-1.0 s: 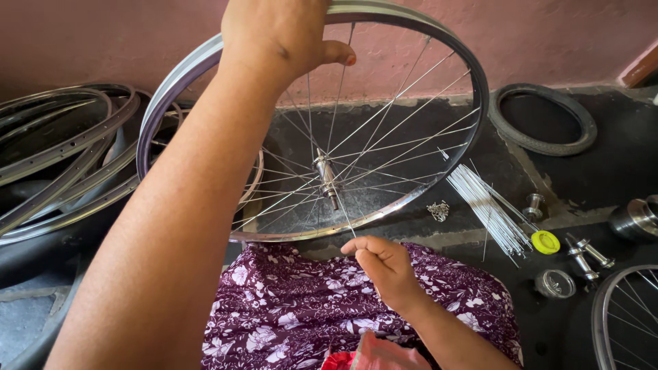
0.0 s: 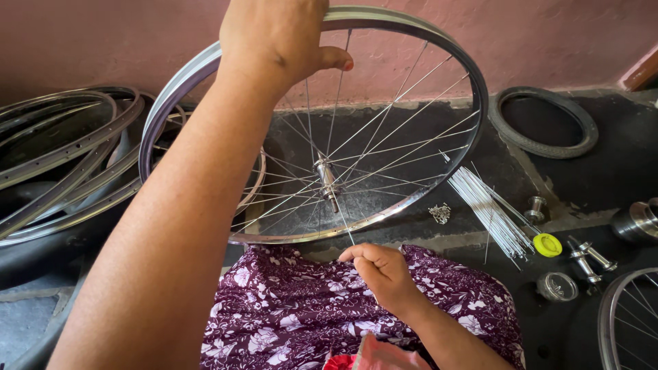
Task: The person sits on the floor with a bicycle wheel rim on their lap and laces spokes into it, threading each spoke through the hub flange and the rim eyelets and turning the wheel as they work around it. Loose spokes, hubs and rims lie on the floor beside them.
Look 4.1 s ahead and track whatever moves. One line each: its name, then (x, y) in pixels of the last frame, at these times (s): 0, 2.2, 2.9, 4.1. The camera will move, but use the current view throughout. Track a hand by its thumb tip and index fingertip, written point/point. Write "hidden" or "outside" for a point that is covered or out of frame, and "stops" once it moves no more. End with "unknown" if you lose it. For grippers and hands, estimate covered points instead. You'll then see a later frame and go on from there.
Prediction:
thin steel spoke: (488, 234) (483, 236) (499, 207) (356, 258)
right hand: (357, 260)/(343, 259) (487, 263)/(496, 258) (480, 246)/(481, 245) (379, 343)/(374, 337)

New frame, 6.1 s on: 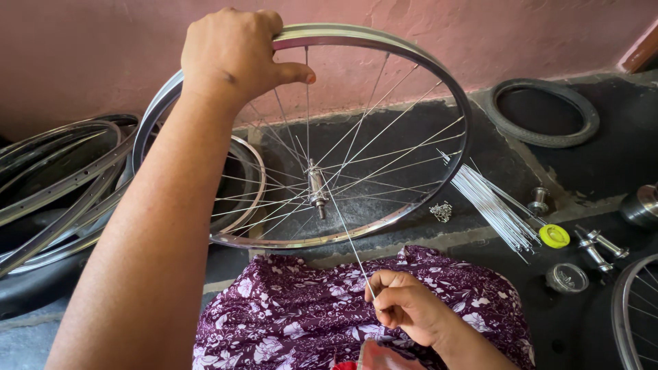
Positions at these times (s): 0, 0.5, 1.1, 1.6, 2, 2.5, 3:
thin steel spoke: (351, 245) (348, 243) (346, 242) (344, 243) (342, 242) (359, 245) (358, 263)
left hand: (309, 82)/(268, 45) (308, 82)/(268, 41) (303, 82)/(262, 41) (303, 81)/(262, 41) (302, 77)/(259, 45) (308, 74)/(270, 44) (347, 66)/(314, 30)
right hand: (376, 301)/(373, 297) (372, 300)/(368, 296) (369, 296)/(365, 293) (367, 298)/(363, 297) (360, 297)/(358, 296) (388, 312)/(382, 305) (391, 334)/(384, 326)

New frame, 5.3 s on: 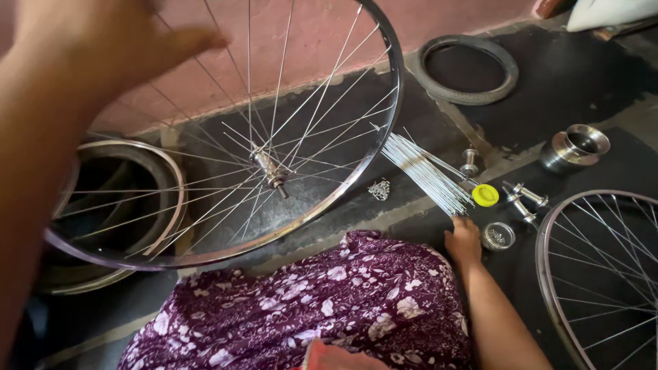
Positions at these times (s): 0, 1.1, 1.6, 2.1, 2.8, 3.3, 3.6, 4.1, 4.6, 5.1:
partly laced bicycle wheel: (221, 115) (206, 123) (217, 125) (204, 134) (185, 147) stops
thin steel spoke: hidden hidden (444, 198) (471, 208) (250, 276) (248, 274) (247, 284) (242, 279) (233, 241) (236, 240)
left hand: (214, 48)/(177, 0) (170, 23)/outside (198, 32)/outside unknown
right hand: (444, 228)/(452, 212) (455, 211)/(456, 211) (455, 216)/(454, 217) (512, 240)/(499, 236) outside/(282, 355) outside/(280, 360) outside outside/(268, 369) (259, 316)/(253, 311) (261, 320)/(254, 314)

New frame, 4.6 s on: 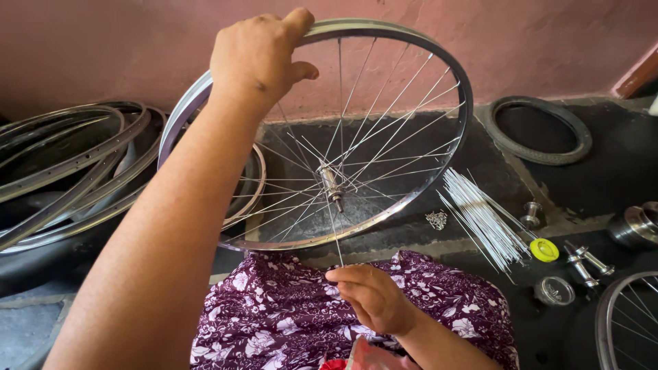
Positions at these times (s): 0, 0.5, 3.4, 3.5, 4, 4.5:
partly laced bicycle wheel: (319, 140) (319, 139) (300, 132) (302, 133) (307, 140) (311, 138)
thin steel spoke: hidden hidden (382, 243) (374, 243) (351, 228) (328, 230)
left hand: (315, 73)/(295, 32) (314, 72)/(297, 32) (293, 62)/(268, 32) (294, 65)/(275, 33) (303, 67)/(288, 31) (310, 64)/(291, 38)
right hand: (339, 294)/(340, 286) (339, 298)/(339, 290) (447, 300)/(459, 295) (432, 298)/(445, 293) (386, 282)/(391, 281) (337, 310)/(343, 303)

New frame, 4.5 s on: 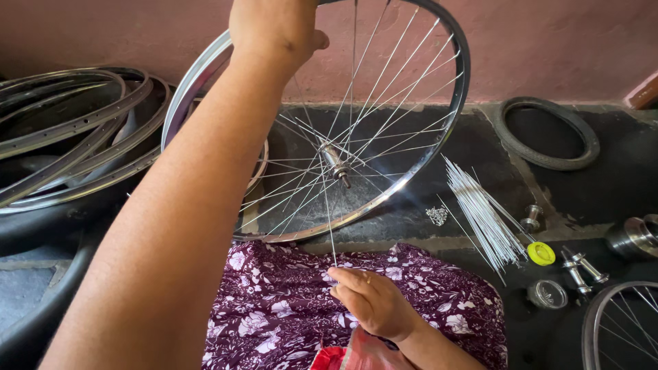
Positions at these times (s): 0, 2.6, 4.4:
partly laced bicycle wheel: (319, 121) (363, 113) (358, 122)
left hand: (324, 43)/(307, 13) (387, 38)/(362, 17) (362, 71)/(366, 13)
right hand: (331, 296)/(339, 289) (486, 280)/(495, 277) (444, 339)/(466, 334)

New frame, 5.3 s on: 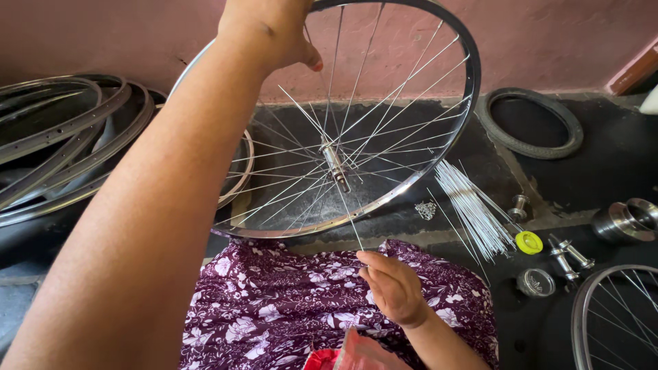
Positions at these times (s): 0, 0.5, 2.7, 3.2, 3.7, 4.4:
thin steel spoke: hidden hidden hidden (494, 244) (399, 213) (357, 193)
left hand: (318, 68)/(310, 17) (317, 70)/(299, 27) unknown
right hand: (357, 273)/(370, 268) (359, 273)/(370, 271) (474, 276)/(482, 270) (507, 261)/(508, 264) (463, 276)/(458, 258) (392, 239)/(385, 219)

